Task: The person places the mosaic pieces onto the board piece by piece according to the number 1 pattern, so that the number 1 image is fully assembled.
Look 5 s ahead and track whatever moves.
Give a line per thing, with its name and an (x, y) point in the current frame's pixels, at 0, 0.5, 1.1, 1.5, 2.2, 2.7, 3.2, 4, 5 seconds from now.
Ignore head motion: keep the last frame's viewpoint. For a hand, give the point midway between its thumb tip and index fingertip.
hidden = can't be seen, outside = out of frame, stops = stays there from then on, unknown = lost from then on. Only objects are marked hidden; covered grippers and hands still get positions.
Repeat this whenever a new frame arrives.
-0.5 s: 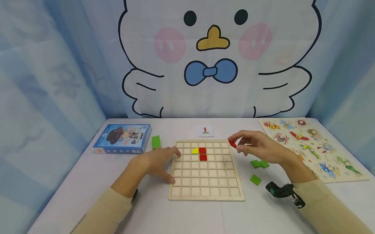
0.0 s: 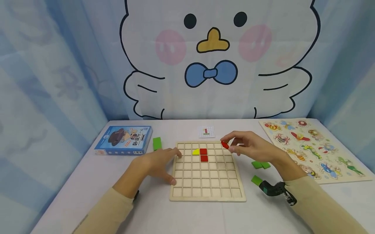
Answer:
red square tile: (225, 145) (216, 148) (207, 155) (205, 160) (204, 165) stops
right hand: (226, 146) (216, 148) (207, 154) (205, 159) (205, 163) (209, 160) (219, 158) (239, 157) (256, 156)

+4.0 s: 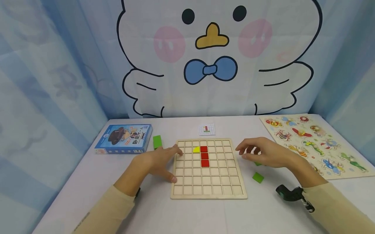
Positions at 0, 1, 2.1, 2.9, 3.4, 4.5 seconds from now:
green square tile: (267, 162) (267, 162) (266, 161) (264, 153) (259, 145) (234, 140)
right hand: (239, 155) (257, 154) (264, 160) (263, 152) (259, 145) (235, 141)

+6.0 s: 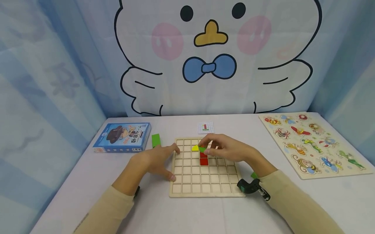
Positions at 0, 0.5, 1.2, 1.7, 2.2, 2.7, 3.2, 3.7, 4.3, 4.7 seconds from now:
green square tile: (202, 150) (196, 163) (195, 168) stops
right hand: (202, 150) (195, 162) (195, 167) (198, 163) (210, 155) (224, 152) (240, 152) (252, 152) (256, 155) (259, 157)

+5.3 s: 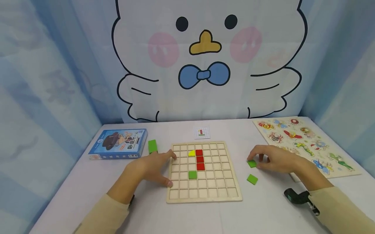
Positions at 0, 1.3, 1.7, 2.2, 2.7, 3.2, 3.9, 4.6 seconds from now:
green square tile: (252, 163) (237, 147) (226, 150) (213, 152) (207, 161) (205, 169) (202, 174) (201, 174)
right hand: (252, 163) (238, 148) (228, 150) (214, 152) (207, 161) (204, 168) (202, 171) (202, 172)

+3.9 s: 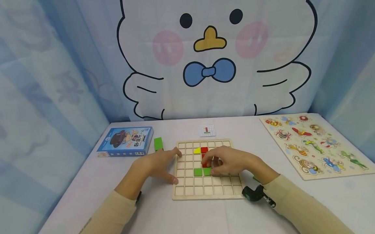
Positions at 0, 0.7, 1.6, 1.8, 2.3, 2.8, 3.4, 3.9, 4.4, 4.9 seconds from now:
green square tile: (256, 179) (256, 179) (256, 179) (256, 179) (256, 179) (256, 179) (256, 179) (256, 174) (253, 165) (241, 159)
right hand: (207, 169) (207, 170) (228, 165) (232, 165) (244, 167) (252, 169) (257, 174) (255, 172) (252, 162) (242, 158)

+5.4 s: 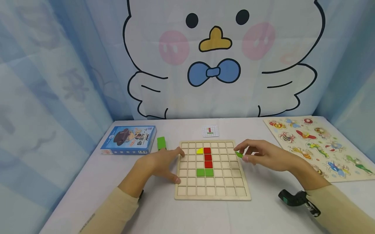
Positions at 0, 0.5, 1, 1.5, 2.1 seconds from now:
green square tile: (239, 155) (232, 150) (220, 159) (219, 168) (217, 172)
right hand: (239, 154) (232, 151) (221, 159) (217, 167) (218, 171)

